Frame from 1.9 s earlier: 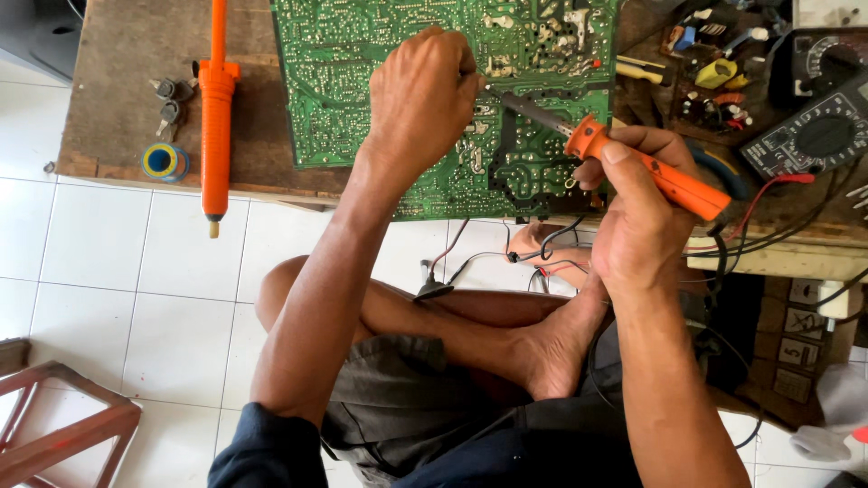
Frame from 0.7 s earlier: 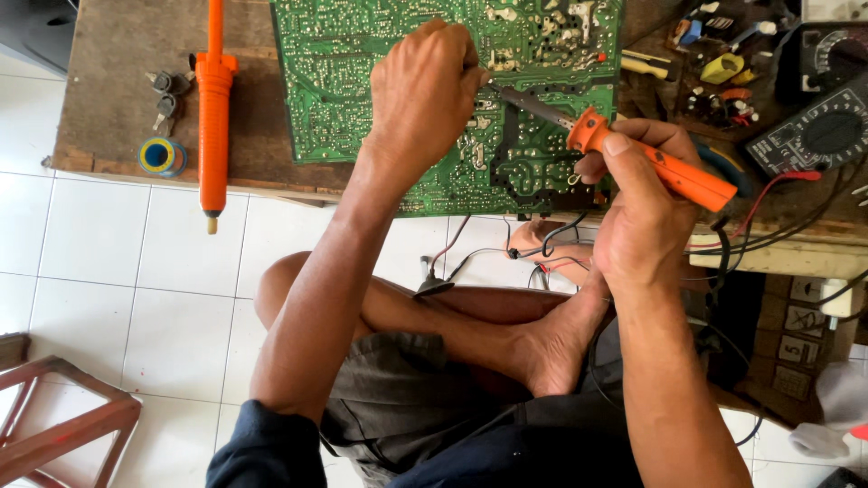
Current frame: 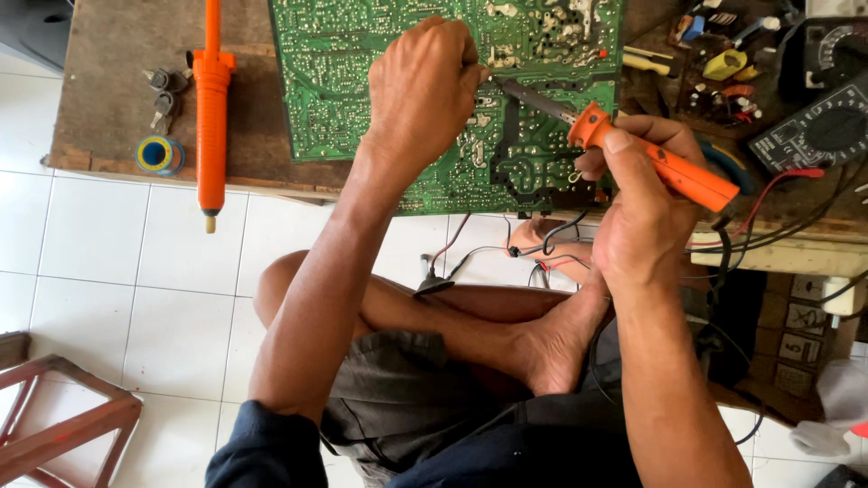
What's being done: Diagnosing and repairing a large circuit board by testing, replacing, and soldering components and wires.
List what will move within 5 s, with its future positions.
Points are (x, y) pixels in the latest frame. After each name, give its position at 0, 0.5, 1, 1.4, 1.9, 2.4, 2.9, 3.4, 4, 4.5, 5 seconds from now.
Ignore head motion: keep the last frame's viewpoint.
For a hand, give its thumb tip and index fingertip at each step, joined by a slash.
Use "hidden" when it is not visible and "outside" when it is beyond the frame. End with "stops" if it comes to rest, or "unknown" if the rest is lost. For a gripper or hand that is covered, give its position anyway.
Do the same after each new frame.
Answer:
orange soldering iron: (594, 127) (590, 132) (591, 130) (592, 124) (567, 121) (754, 178) outside (746, 198) (629, 118) (606, 118) (598, 117)
left hand: (483, 73)/(459, 73) (481, 72)/(459, 73) (480, 70)/(458, 73) (481, 72)/(458, 72) (480, 68)/(460, 70) (486, 55)/(462, 64) (472, 149)/(460, 108) (571, 309)/(580, 272) (556, 290)/(541, 274) (543, 294)/(534, 281) (551, 295)/(533, 281)
right hand: (619, 137)/(620, 129) (618, 144)/(615, 135) (618, 139)/(619, 134) (622, 125)/(625, 128) (577, 120)/(587, 122) (790, 201)/(791, 189) outside (783, 230)/(784, 209) (664, 133)/(661, 116) (634, 131)/(631, 119) (622, 128)/(623, 117)

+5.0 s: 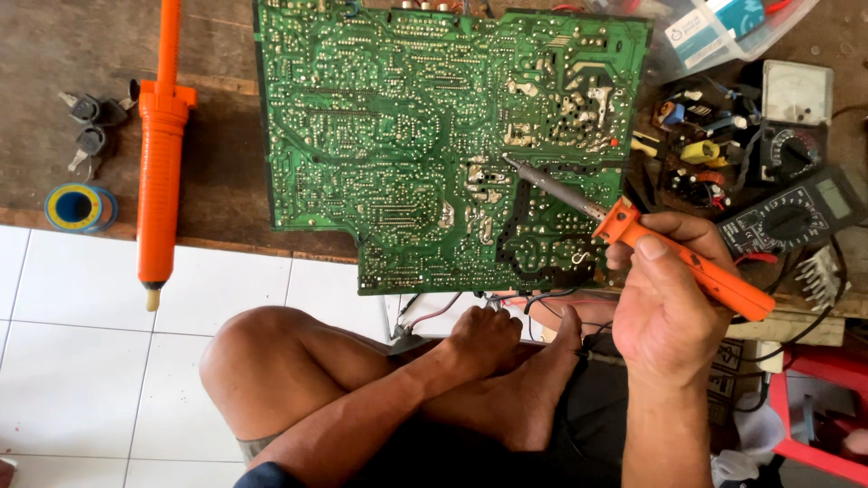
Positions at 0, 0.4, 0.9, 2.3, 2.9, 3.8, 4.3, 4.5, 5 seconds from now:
orange soldering iron: (623, 224) (622, 226) (645, 230) outside hidden hidden hidden hidden hidden
tiny component with wire leads: hidden hidden hidden hidden (594, 264) (504, 201) (499, 153) (496, 153) (484, 162)
left hand: (526, 354)/(506, 337) (523, 352)/(506, 337) (526, 353)/(506, 330) (604, 386)/(602, 392) (585, 274)/(583, 259) (492, 205)/(493, 194) (463, 186)/(462, 178) stops
right hand: (652, 243)/(646, 226) (652, 246)/(647, 228) (684, 253)/(676, 235) outside (590, 308)/(613, 266) (517, 204)/(517, 195) (510, 147)/(506, 143) (507, 146)/(504, 142) (495, 155)/(491, 155)

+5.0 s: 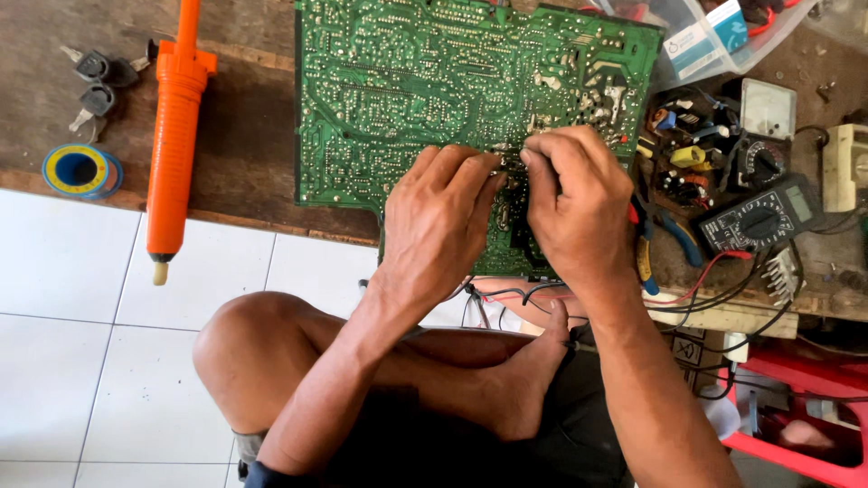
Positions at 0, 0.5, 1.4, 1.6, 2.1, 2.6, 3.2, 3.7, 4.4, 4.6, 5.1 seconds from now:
tiny component with wire leads: (521, 150) (549, 136) (539, 155) (540, 154) (540, 155) (537, 157) (527, 148) (524, 153) (557, 155) (559, 158) (540, 145)
right hand: (533, 144)/(528, 143) (563, 146)/(560, 142) (554, 155)/(541, 143) (552, 155)/(541, 144) (553, 154)/(541, 144) (551, 155)/(538, 148) (542, 148)/(534, 144) (537, 147)/(529, 150) (565, 155)/(559, 147) (571, 157)/(564, 148) (553, 148)/(545, 133)

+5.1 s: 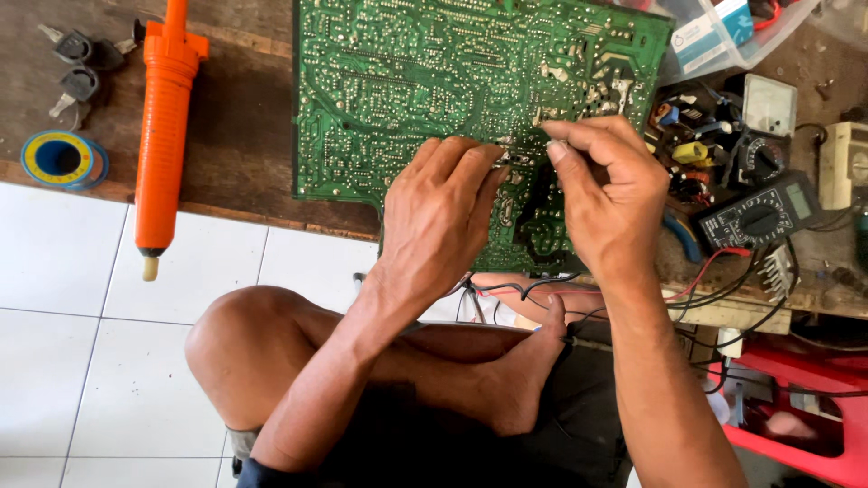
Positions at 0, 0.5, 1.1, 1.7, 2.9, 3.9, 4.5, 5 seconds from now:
tiny component with wire leads: (544, 134) (537, 133) (537, 133) (522, 142) (520, 142) (512, 142) stops
right hand: (557, 137)/(549, 121) (547, 133)/(546, 127) (553, 129)/(547, 126) (541, 136)/(525, 135) (530, 140)/(526, 137) (532, 136)/(521, 139) (526, 133)/(522, 135) (526, 133)/(527, 126)

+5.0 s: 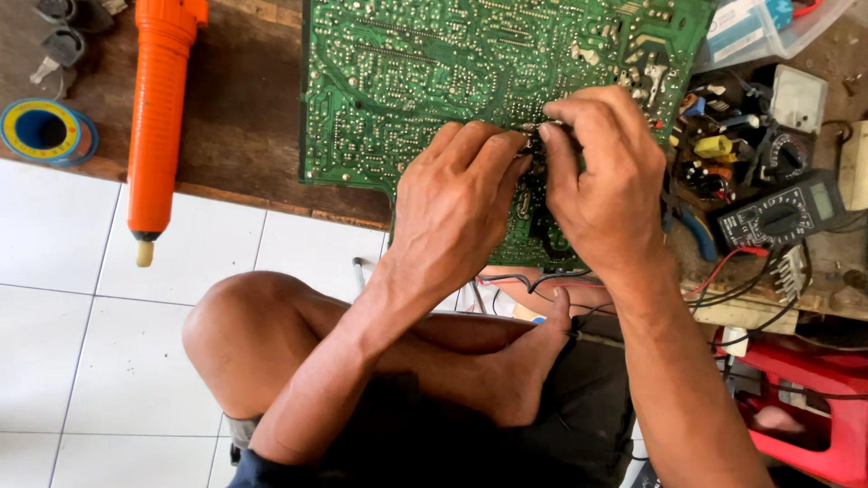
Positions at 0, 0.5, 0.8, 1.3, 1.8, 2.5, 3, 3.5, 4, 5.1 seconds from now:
blue and yellow needle-nose pliers: (675, 210) (675, 210) (675, 210) (675, 210) (675, 210) (766, 259) outside outside outside outside
tiny component with wire leads: (533, 130) (543, 156) (548, 158) (547, 168) (626, 256) (645, 361) (775, 447) outside outside outside
left hand: (523, 152)/(522, 143) (532, 170)/(540, 159) (539, 176)/(542, 163) (537, 174)/(528, 180) (618, 249)/(597, 267) (643, 366)/(633, 327) (768, 467)/(733, 438) outside outside outside
right hand: (551, 118)/(552, 111) (558, 157)/(559, 156) (561, 161)/(564, 156) (575, 184)/(579, 184) (630, 269)/(653, 233) (696, 228)/(706, 228) (812, 422)/(760, 381) outside outside outside

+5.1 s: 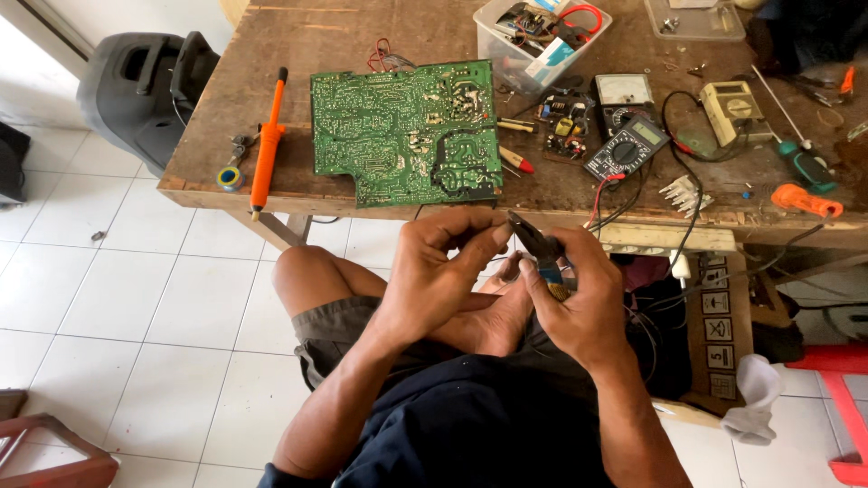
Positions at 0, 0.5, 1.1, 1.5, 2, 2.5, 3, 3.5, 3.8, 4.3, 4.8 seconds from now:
blue and yellow needle-nose pliers: (544, 255) (554, 260) (553, 266) (560, 266) (553, 269) (561, 273) (558, 269) (541, 275) (542, 274) (592, 209) (555, 180)
tiny component with wire leads: (510, 222) (524, 211) (525, 225) (525, 232) (519, 234) (523, 260) (513, 243) (503, 241) (510, 235) (486, 224) (464, 207)
left hand: (505, 225)/(506, 217) (525, 259)/(520, 210) (516, 241)/(522, 230) (508, 241)/(518, 234) (510, 247)/(518, 237) (517, 266)/(524, 279) (507, 255)/(520, 254) (495, 246)/(507, 261) (498, 243)/(506, 241) (475, 231)/(486, 225) (456, 209)/(467, 201)
right hand: (522, 259)/(539, 235) (525, 267)/(531, 253) (526, 271)/(533, 260) (525, 275)/(533, 259) (529, 273)/(534, 261) (548, 282)/(549, 266) (538, 271)/(541, 257) (524, 277)/(525, 272) (508, 283)/(510, 275) (556, 224)/(568, 220) (541, 194)/(573, 179)

